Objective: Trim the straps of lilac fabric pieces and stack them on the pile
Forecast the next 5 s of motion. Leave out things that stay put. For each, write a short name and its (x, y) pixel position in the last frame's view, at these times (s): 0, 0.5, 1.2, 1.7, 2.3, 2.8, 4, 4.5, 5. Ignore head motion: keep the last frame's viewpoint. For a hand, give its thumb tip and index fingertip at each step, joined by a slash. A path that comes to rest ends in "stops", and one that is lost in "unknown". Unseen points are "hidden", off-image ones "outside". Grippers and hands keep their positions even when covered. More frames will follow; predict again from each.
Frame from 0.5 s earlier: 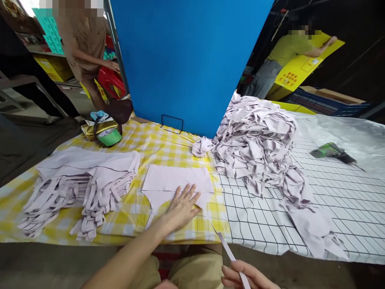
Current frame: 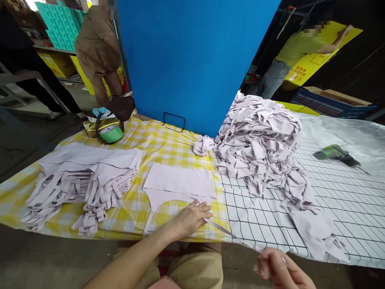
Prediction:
lilac fabric piece with straps: hidden (179, 185) (180, 184) (180, 182) (180, 183) (177, 182) (173, 180) stops
left hand: (206, 221)/(214, 218) (206, 224)/(214, 222) (206, 225)/(214, 225) (212, 227)/(215, 226) (214, 218)/(218, 204) (207, 206)/(209, 213) (193, 189)/(196, 190) (195, 189)/(194, 190) (197, 189)/(195, 189)

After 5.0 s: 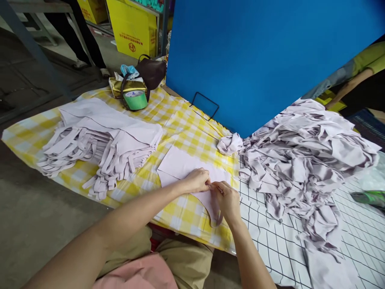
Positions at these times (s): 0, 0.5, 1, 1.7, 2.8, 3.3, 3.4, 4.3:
lilac fabric piece with straps: (189, 168) (189, 168) (189, 166) (189, 166) (199, 180) (191, 179) (191, 178) (187, 181)
left hand: (212, 188)/(208, 187) (209, 187)/(206, 188) (210, 188)/(208, 187) (209, 187)/(208, 189) (175, 181)/(188, 172) (169, 188)/(180, 176) (164, 197)/(175, 187) (137, 258)/(135, 271)
right hand: (214, 184)/(209, 186) (212, 184)/(207, 185) (214, 185)/(208, 186) (216, 189)/(212, 195) (171, 252)/(171, 244) (138, 257)/(132, 267) (144, 256)/(135, 261) (152, 260)/(148, 249)

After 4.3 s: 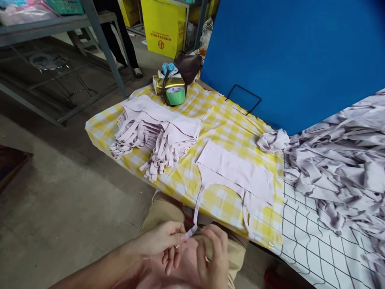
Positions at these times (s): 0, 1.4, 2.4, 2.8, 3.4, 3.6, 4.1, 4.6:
lilac fabric piece with straps: (235, 173) (236, 174) (239, 170) (239, 167) (239, 165) (239, 165) (241, 167) (239, 175)
left hand: (191, 233)/(186, 244) (194, 208)/(191, 212) (218, 173)/(218, 174) (221, 169)/(221, 170) (221, 168)/(221, 170) (222, 168)/(220, 171) (222, 169)/(220, 171) (214, 171)/(221, 173)
right hand: (200, 239)/(197, 229) (197, 215)/(196, 203) (231, 174)/(226, 176) (231, 172)/(226, 176) (233, 172)/(226, 175) (232, 172)/(226, 175) (227, 168)/(222, 170) (210, 224)/(204, 210)

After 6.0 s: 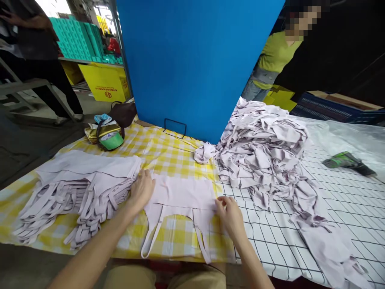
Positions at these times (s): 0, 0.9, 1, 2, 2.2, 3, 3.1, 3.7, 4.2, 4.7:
lilac fabric piece with straps: (182, 197) (144, 186) (115, 188) (86, 167) stops
lilac fabric piece with straps: (205, 153) (205, 153) (205, 153) (205, 153) (205, 152) (183, 215) (173, 218) (186, 208) (196, 219) (189, 223)
left hand: (156, 181)/(152, 175) (55, 172)/(59, 161) outside (54, 152)/(56, 141) (78, 171)/(78, 154) (184, 206)/(185, 196) (171, 196)/(170, 189) (163, 197)/(167, 188) (159, 189)/(160, 195) (184, 200)/(191, 191)

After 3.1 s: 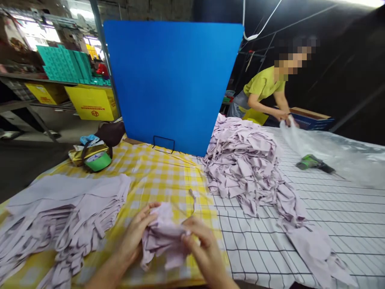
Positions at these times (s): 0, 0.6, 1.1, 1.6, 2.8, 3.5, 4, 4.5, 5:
lilac fabric piece with straps: (164, 237) (178, 225) (186, 236) (180, 242) (140, 245) (115, 239) outside (164, 261) (173, 219)
left hand: (161, 213)/(161, 206) (155, 216)/(158, 205) (149, 207)/(150, 213) (175, 216)/(182, 206) (147, 209)/(138, 217) (77, 202)/(73, 207) unknown
right hand: (182, 236)/(179, 249) (194, 217)/(198, 209) (218, 209)/(213, 208) (198, 212)/(197, 208) (164, 270)/(157, 239) (188, 217)/(181, 213) unknown

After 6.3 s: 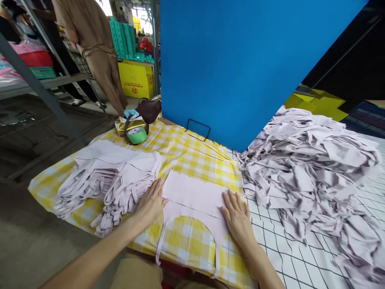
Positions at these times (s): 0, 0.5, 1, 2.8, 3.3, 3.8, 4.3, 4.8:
lilac fabric piece with straps: (194, 201) (194, 201) (194, 201) hidden (198, 210) (197, 207) (194, 210) (192, 205)
left hand: (167, 198)/(168, 183) (168, 194)/(168, 180) (171, 199)/(172, 183) outside/(256, 285) outside/(238, 270) (222, 267)/(222, 268) (217, 261)/(215, 266) (216, 242)/(212, 245)
right hand: (223, 205)/(224, 192) (230, 206)/(233, 191) (231, 209)/(229, 196) unknown

